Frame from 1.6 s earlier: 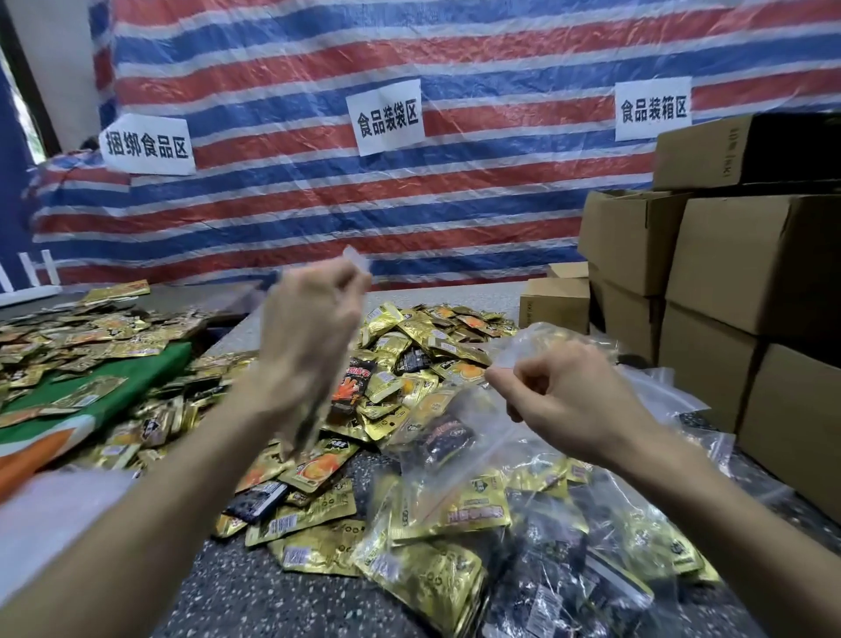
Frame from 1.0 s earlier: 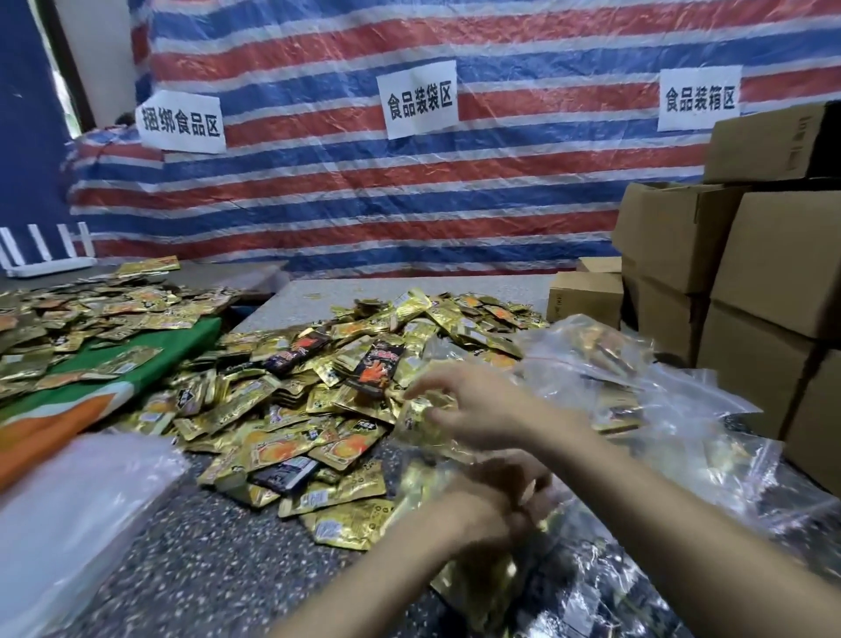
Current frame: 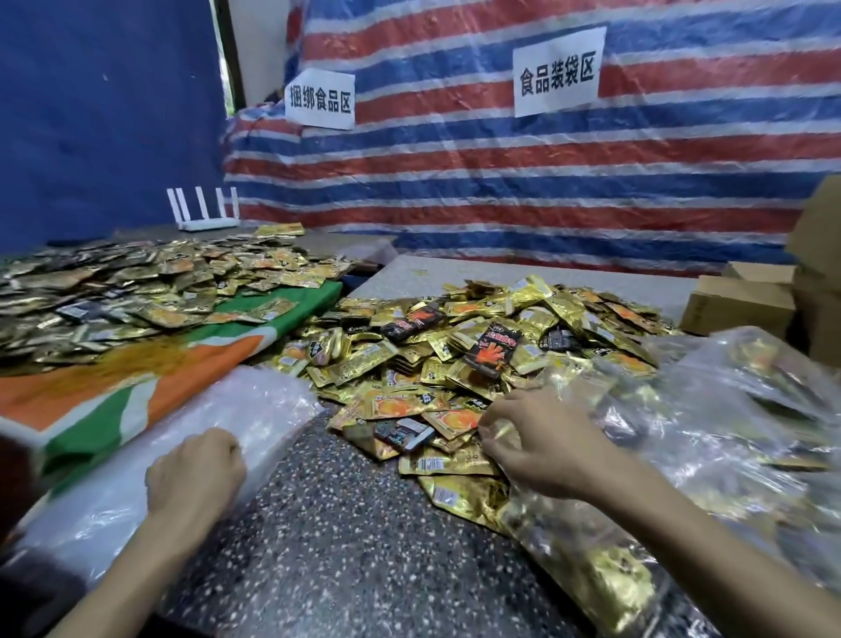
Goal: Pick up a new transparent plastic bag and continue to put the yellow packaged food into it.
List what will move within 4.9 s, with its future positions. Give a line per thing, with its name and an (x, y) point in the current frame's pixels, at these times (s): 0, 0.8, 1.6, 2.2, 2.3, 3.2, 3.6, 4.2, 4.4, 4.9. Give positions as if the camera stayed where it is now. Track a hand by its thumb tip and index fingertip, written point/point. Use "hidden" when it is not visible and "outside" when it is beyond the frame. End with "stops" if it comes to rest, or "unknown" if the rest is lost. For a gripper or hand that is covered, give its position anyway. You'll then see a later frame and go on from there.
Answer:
clear zip bag: hidden (280, 392) (489, 477) (515, 491) (527, 475) (527, 426) (528, 398) (505, 423) (486, 444) (489, 452)
bundle of yellow snack packets: hidden hidden hidden hidden hidden hidden (449, 342) (421, 288) (427, 277) (477, 361)
left hand: (226, 456)/(226, 473) (263, 398)/(276, 405) (468, 431)/(446, 434) (472, 454)/(476, 487) (432, 425)/(441, 450) (446, 357)/(450, 372) (470, 332)/(441, 347) (397, 255)/(395, 261) (395, 217)/(386, 231) (485, 318)/(437, 333)
right hand: (474, 432)/(475, 424) (478, 429)/(471, 392) (511, 463)/(517, 478) (546, 467)/(560, 471) (571, 448)/(588, 432) (558, 419)/(570, 441) (556, 432)/(564, 439) (523, 429)/(542, 439) (504, 438)/(525, 447) (502, 406)/(516, 427)

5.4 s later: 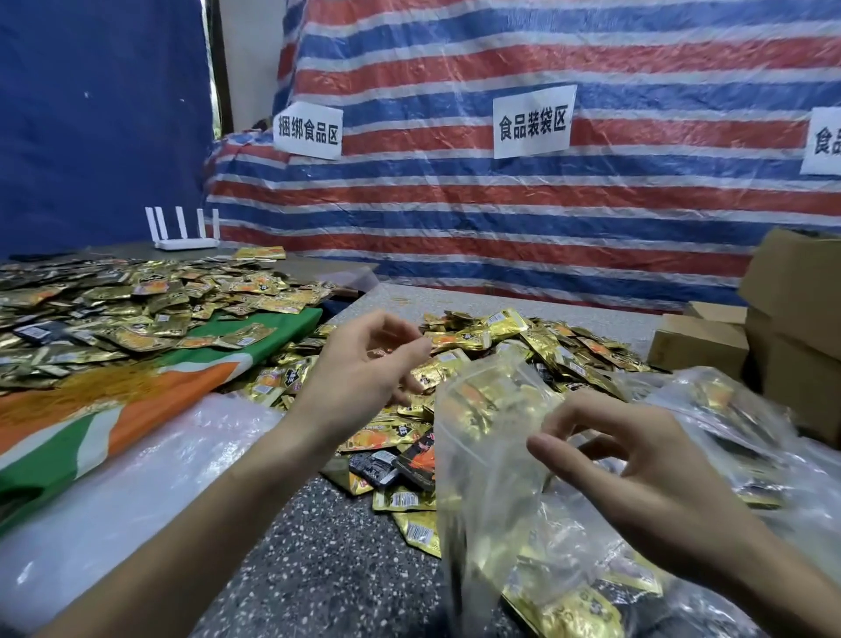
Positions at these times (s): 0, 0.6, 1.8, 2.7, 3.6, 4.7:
clear zip bag: (486, 493) (513, 475) (511, 478) (499, 547) (428, 532) (441, 542)
bundle of yellow snack packets: (473, 566) (506, 550) (501, 559) (494, 601) (418, 614) (424, 628)
bundle of yellow snack packets: hidden hidden (408, 328) (492, 524) (385, 564) (397, 572)
left hand: (429, 347)/(424, 346) (444, 447)/(442, 450) (397, 334)/(394, 298) (557, 403)/(533, 393) (377, 427)/(381, 428) (387, 438)/(371, 437)
right hand: (534, 441)/(541, 461) (556, 439)/(561, 456) (547, 446)/(555, 459) (511, 465)/(523, 472) (545, 458)/(536, 468) (464, 452)/(456, 379)

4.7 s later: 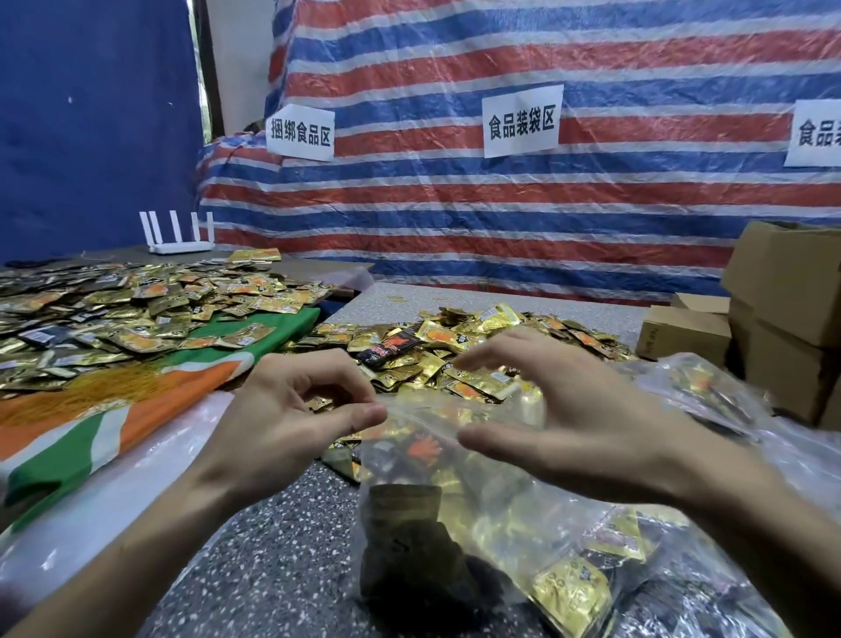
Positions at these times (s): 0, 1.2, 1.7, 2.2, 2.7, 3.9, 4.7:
clear zip bag: (440, 506) (431, 522) (435, 510) (439, 516) (443, 517) (442, 520) (446, 507)
left hand: (389, 417)/(375, 417) (390, 411)/(378, 437) (392, 411)/(387, 416) (412, 413)/(409, 418) (421, 418)/(411, 426) (416, 424)/(415, 426) (381, 412)/(377, 405)
right hand: (459, 425)/(451, 364) (402, 433)/(408, 418) (437, 417)/(441, 418) (411, 417)/(422, 423) (445, 429)/(448, 436) (420, 426)/(423, 426) (508, 429)/(514, 438)

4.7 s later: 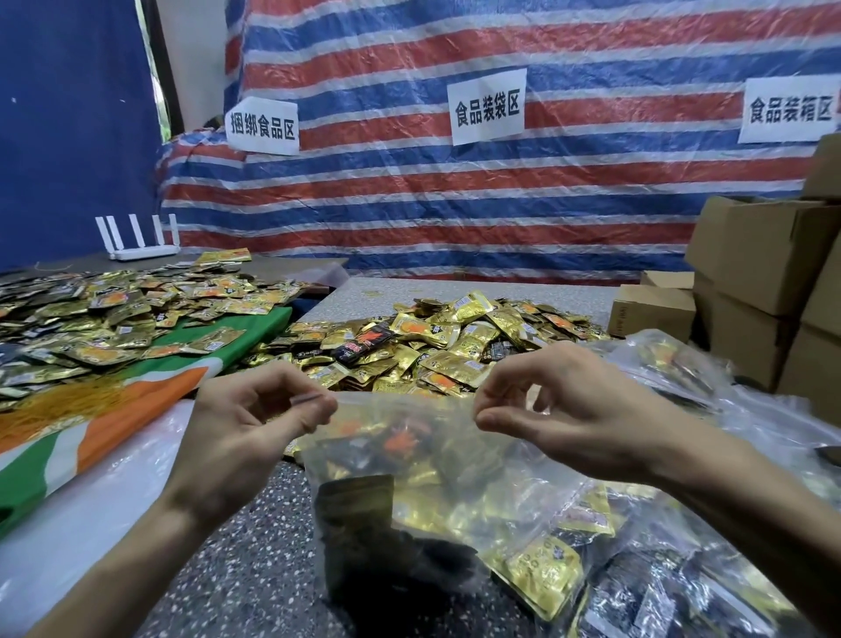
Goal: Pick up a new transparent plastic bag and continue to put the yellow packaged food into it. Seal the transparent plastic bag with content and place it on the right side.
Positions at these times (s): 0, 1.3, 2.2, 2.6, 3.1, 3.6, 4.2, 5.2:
clear zip bag: (414, 500) (514, 418) (461, 490) stops
clear zip bag with red strip: hidden hidden hidden hidden (176, 465) (347, 325) (438, 351) (430, 368)
bundle of yellow snack packets: (401, 572) (502, 439) (473, 458) stops
bundle of yellow snack packets: (357, 526) (471, 459) (441, 472) stops
left hand: (340, 410)/(334, 403) (578, 251)/(588, 254) (385, 415)/(394, 407) (208, 457)/(196, 449) (156, 455)/(169, 463) (358, 366)/(368, 362) (445, 321)/(444, 351) (446, 323)/(451, 342)
right hand: (467, 417)/(474, 426) (583, 404)/(591, 422) (452, 411)/(457, 422) (371, 425)/(374, 428) (394, 428)/(394, 433) (407, 311)/(410, 368) (441, 357)/(444, 370) (452, 355)/(438, 332)

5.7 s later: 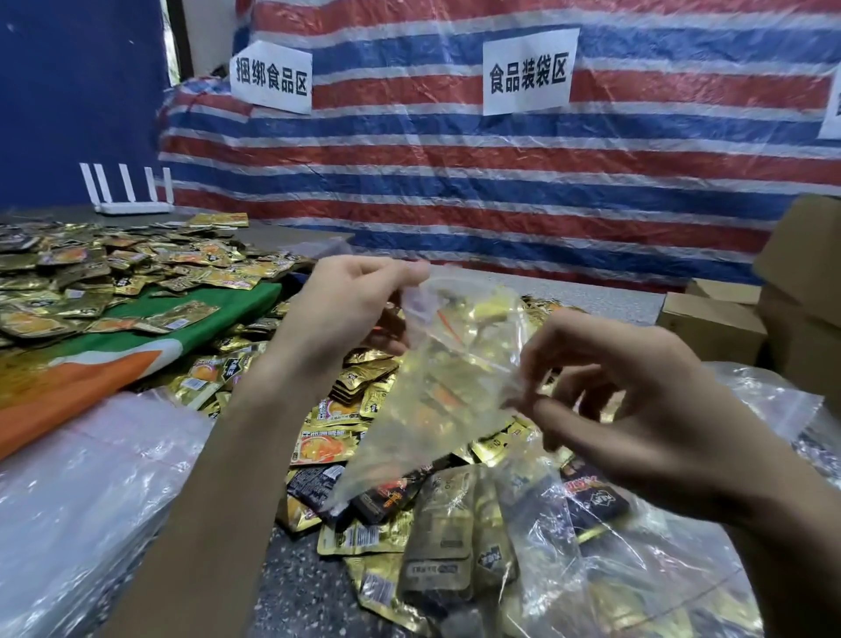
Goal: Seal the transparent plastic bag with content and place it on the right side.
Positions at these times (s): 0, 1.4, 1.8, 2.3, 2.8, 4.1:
clear zip bag with red strip: (440, 381) (471, 397) (445, 431) (444, 416) (426, 427) (506, 405)
yellow snack bundle with black logo: hidden (352, 315) (442, 303) (426, 338) (442, 396) (493, 469)
left hand: (422, 265)/(426, 305) (311, 284)/(310, 304) (412, 187)/(415, 242) (432, 234)/(411, 282) (498, 290)/(453, 320) (468, 428)/(464, 406)
right hand: (520, 407)/(524, 397) (517, 387)/(514, 384) (492, 414)/(479, 412) (493, 410)/(478, 412) (485, 387)/(480, 381) (561, 349)/(551, 344)

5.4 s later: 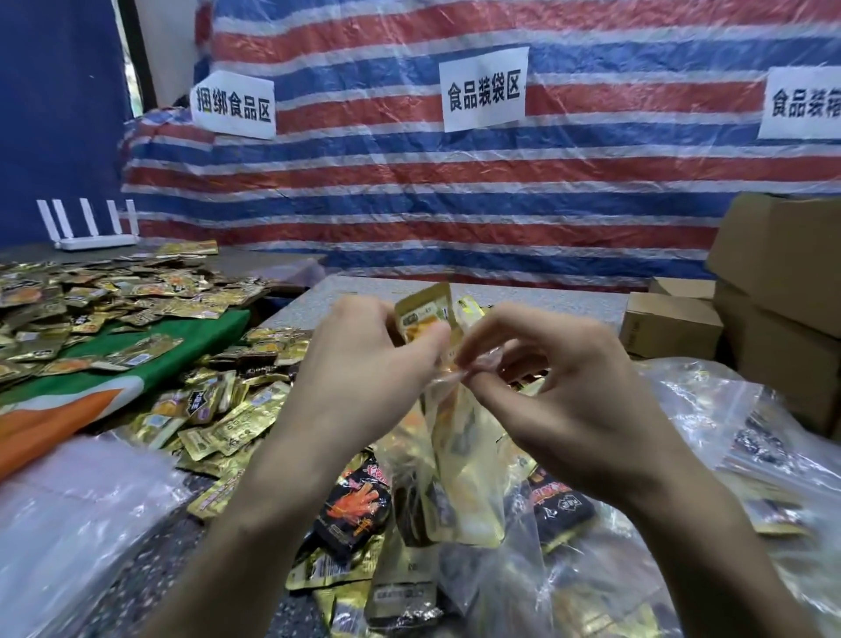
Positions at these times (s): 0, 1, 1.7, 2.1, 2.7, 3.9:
clear zip bag with red strip: (453, 454) (376, 473) (356, 496) (349, 485) (370, 474) outside
yellow snack bundle with black logo: (427, 493) (324, 521) (300, 559) (295, 545) (308, 535) outside
yellow and orange snack bundle: (436, 349) (364, 514) (335, 554) (326, 541) (346, 534) outside
left hand: (450, 322)/(415, 366) (341, 388)/(354, 357) (296, 404)/(310, 369) (284, 388)/(273, 384) (268, 351)/(280, 347) (243, 561)/(224, 602)
right hand: (467, 375)/(456, 370) (462, 440)/(466, 421) (453, 462)/(463, 423) (465, 420)/(437, 423) (480, 398)/(479, 380) (239, 557)/(254, 566)

